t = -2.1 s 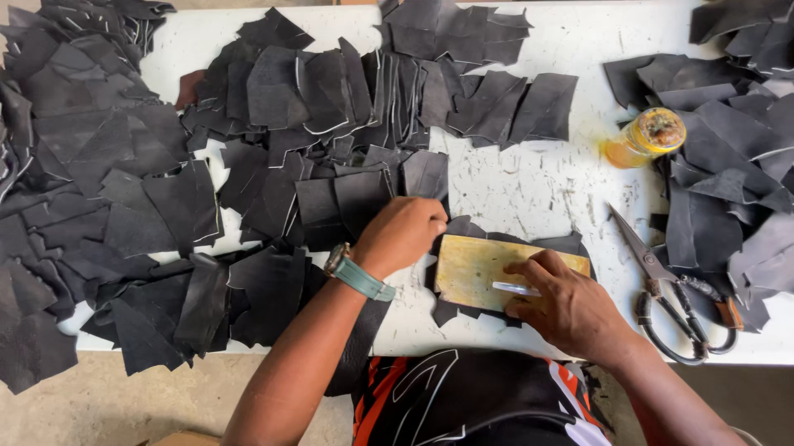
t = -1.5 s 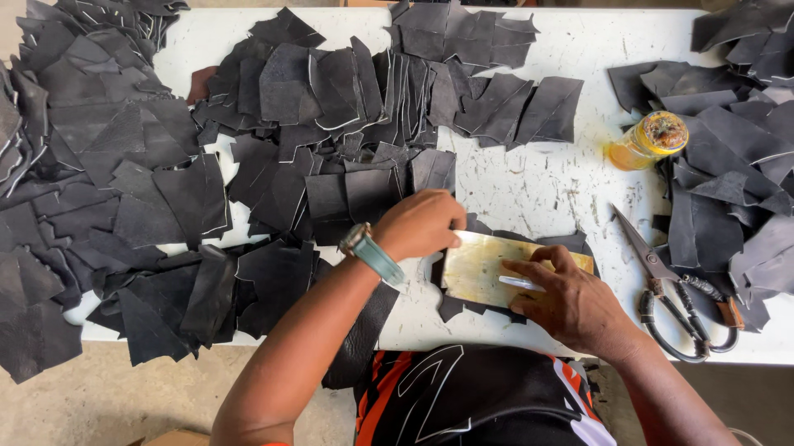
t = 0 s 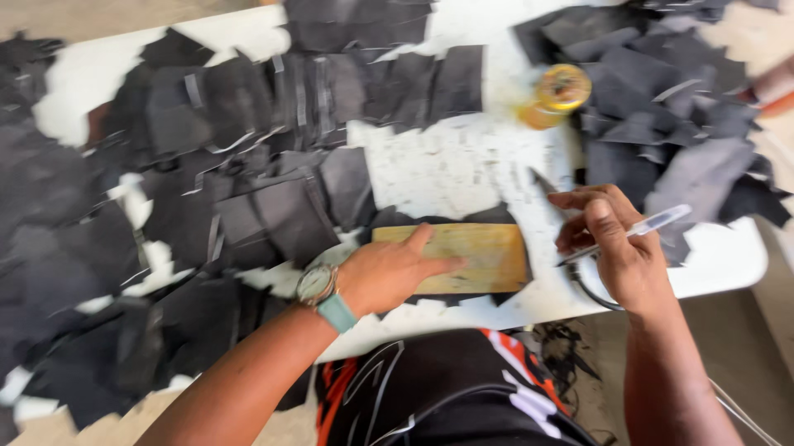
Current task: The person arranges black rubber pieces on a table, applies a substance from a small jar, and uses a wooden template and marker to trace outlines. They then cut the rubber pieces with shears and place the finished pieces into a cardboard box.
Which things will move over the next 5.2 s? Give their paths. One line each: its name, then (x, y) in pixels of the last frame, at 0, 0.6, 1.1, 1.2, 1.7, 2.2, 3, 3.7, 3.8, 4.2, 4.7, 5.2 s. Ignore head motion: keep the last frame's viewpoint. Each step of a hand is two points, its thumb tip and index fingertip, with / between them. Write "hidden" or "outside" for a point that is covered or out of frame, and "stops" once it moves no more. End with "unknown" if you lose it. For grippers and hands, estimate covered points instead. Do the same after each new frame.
yellow rectangular template: (449, 258) (439, 258) (446, 260) (443, 259) (444, 259) (443, 257) (444, 254) (450, 266) (451, 266) (466, 246) stops
white marking pen: (627, 234) (563, 238) (537, 228) (534, 257) (531, 269) (528, 280) (531, 273) (444, 211) (401, 204) (357, 229) (346, 237) (363, 233)
left hand: (420, 278)/(458, 271) (451, 296)/(490, 258) (436, 286)/(441, 268) (429, 282)/(425, 278) (422, 294)/(433, 264) (451, 298)/(439, 260) (449, 294)/(438, 258) (458, 299)/(474, 264) (461, 300)/(471, 269) (463, 295)/(456, 292) (455, 286)/(460, 265) (465, 287)/(457, 283)
right hand: (603, 207)/(564, 208) (529, 255)/(533, 233) (517, 252)/(526, 239) (510, 274)/(513, 259) (529, 261)/(533, 223) (510, 302)/(524, 241) (513, 290)/(532, 262) (431, 234)/(427, 225) (392, 235)/(389, 223) (360, 261)/(361, 249) (358, 272)/(358, 258) (363, 243)/(368, 228)

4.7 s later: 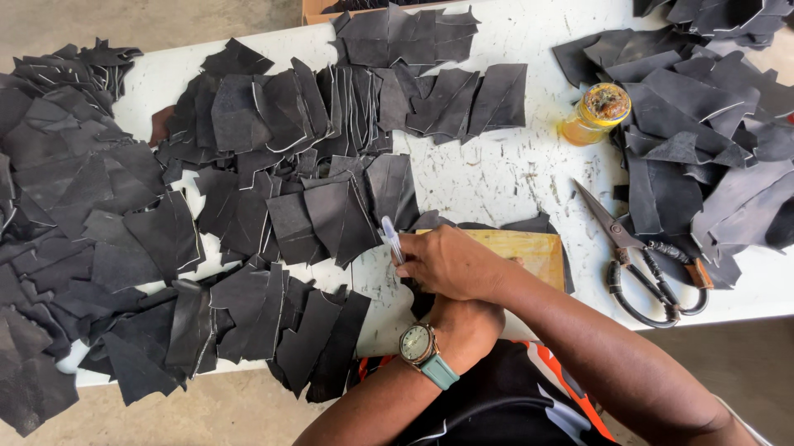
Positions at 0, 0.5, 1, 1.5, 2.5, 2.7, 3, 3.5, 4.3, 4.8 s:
yellow rectangular template: (502, 258) (506, 257) (501, 270) (503, 268) (483, 268) stops
white marking pen: (392, 242) (407, 238) (406, 218) (410, 211) (582, 203) (509, 204) (410, 199) (442, 191) (464, 194) (585, 196)
left hand: (492, 295)/(498, 275) (502, 296)/(494, 292) (504, 303)/(487, 285) (512, 300)/(500, 273) (500, 297)/(520, 252) (499, 292)/(519, 254) (499, 291)/(518, 257) (499, 293)/(524, 255) (504, 295)/(522, 255) (504, 293)/(521, 248)
right hand: (403, 275)/(402, 262) (408, 248)/(412, 233) (409, 242)/(414, 227) (410, 235)/(416, 221) (559, 225)/(563, 222) (515, 229)/(523, 218) (431, 226)/(439, 215) (427, 221)/(427, 213) (443, 224)/(443, 218) (562, 221)/(566, 217)

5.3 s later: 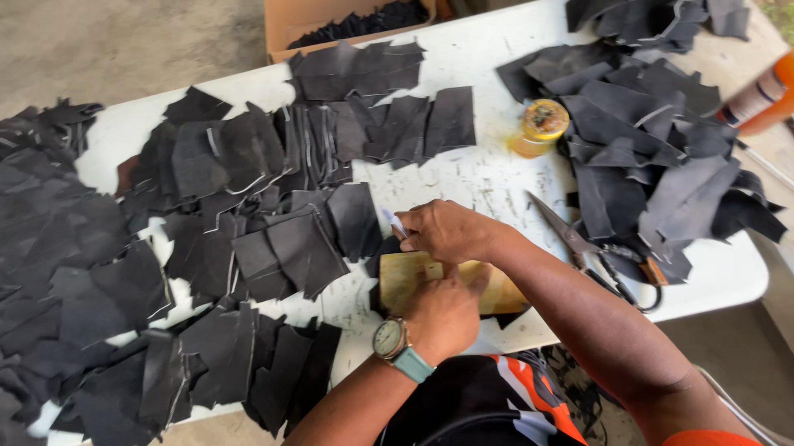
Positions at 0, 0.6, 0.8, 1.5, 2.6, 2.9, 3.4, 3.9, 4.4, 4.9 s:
white marking pen: (396, 223) (403, 215) (401, 215) (412, 211) (517, 204) (539, 198) (542, 212) (549, 220) (555, 264) (558, 267)
left hand: (465, 305)/(481, 264) (468, 307)/(485, 268) (471, 306)/(484, 270) (473, 307)/(485, 265) (493, 301)/(494, 260) (495, 298)/(500, 251) (506, 293)/(495, 250) (506, 295)/(498, 245) stops
right hand: (405, 247)/(410, 240) (390, 243)/(392, 238) (391, 244)/(393, 238) (402, 241)/(402, 236) (507, 229)/(508, 224) (516, 227)/(520, 221) (524, 234)/(530, 226) (529, 242)/(531, 238) (536, 286)/(538, 278) (535, 286)/(537, 280)

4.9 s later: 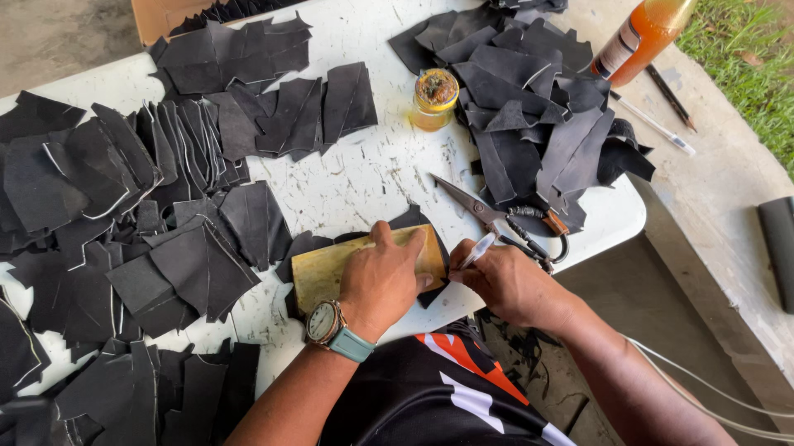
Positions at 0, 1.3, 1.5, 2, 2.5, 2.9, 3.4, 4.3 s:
white marking pen: (476, 251) (462, 256) (465, 259) (472, 251) (467, 265) (449, 280) (448, 285) (437, 291)
left hand: (430, 281)/(417, 231) (430, 282)/(418, 231) (430, 282)/(418, 231) (430, 283)/(417, 231) (427, 283)/(419, 233) (402, 271)/(421, 233) (387, 283)/(418, 243) (385, 299)/(402, 248)
right hand: (457, 274)/(458, 267) (448, 279)/(446, 271) (449, 282)/(448, 273) (452, 281)/(449, 271) (444, 291)/(442, 281) (436, 300)/(436, 288) (422, 309)/(422, 297) (409, 316)/(412, 305)

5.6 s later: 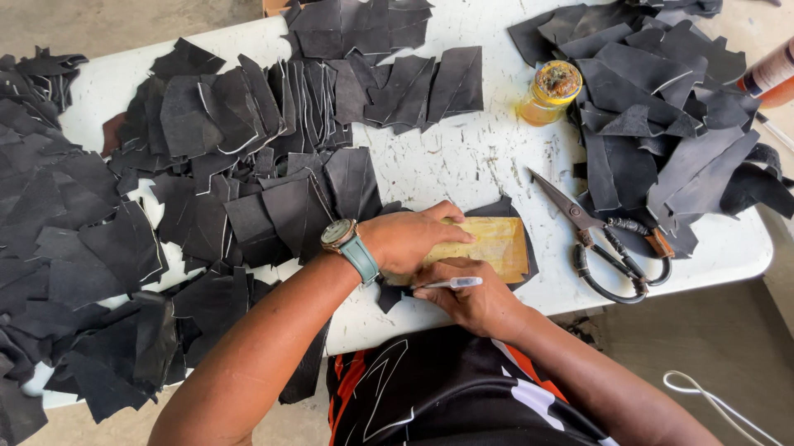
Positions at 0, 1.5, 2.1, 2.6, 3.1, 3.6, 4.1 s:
white marking pen: (452, 284) (562, 238) (364, 223) (369, 239) (374, 248) stops
left hand: (422, 271)/(473, 238) (444, 254)/(467, 244) (464, 281)/(453, 281) (479, 286)/(460, 275) (477, 291)/(463, 281) (472, 288)/(458, 267) (473, 284)/(460, 256)
right hand: (429, 298)/(430, 285) (482, 245)/(479, 239) (359, 256)/(368, 245) (365, 267)/(371, 258) (369, 278)/(373, 272) stops

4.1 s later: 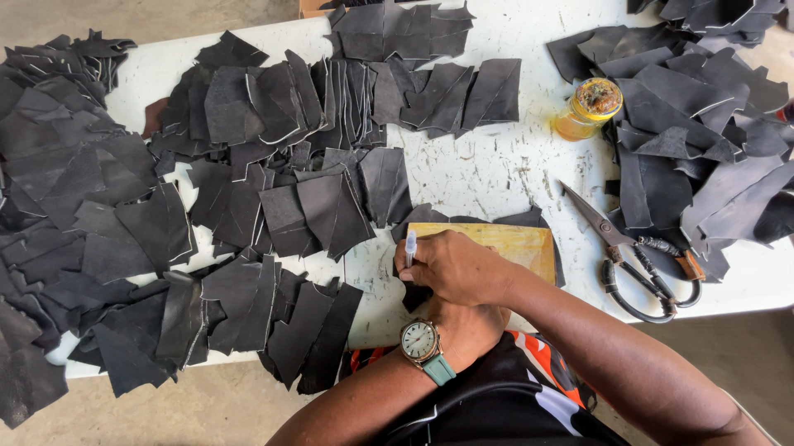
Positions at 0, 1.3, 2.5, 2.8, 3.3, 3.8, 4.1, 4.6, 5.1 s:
yellow rectangular template: (488, 255) (486, 262) (510, 247) (496, 265) stops
white marking pen: (411, 248) (424, 185) (597, 172) (749, 79) (691, 100) (621, 163) (628, 155) (628, 146) (621, 151)
black rubber patchwork sheet: (480, 255) (480, 255) (527, 233) (651, 149) (493, 146) (478, 157) (457, 150) (467, 159) (465, 168)
left hand: (503, 296)/(492, 266) (501, 291)/(492, 253) (468, 256)/(447, 228) (457, 254)/(438, 218) (472, 173)/(475, 144) (437, 165)/(439, 155) (426, 162)/(439, 136) (327, 207)/(428, 236) (434, 216)/(442, 244)
right hand: (402, 277)/(410, 272) (414, 214)/(414, 209) (586, 186)/(585, 169) (708, 106)/(698, 99) (655, 118)/(623, 105) (565, 213)/(566, 156) (612, 187)/(581, 146) (583, 188)/(578, 131) (582, 198)/(566, 140)

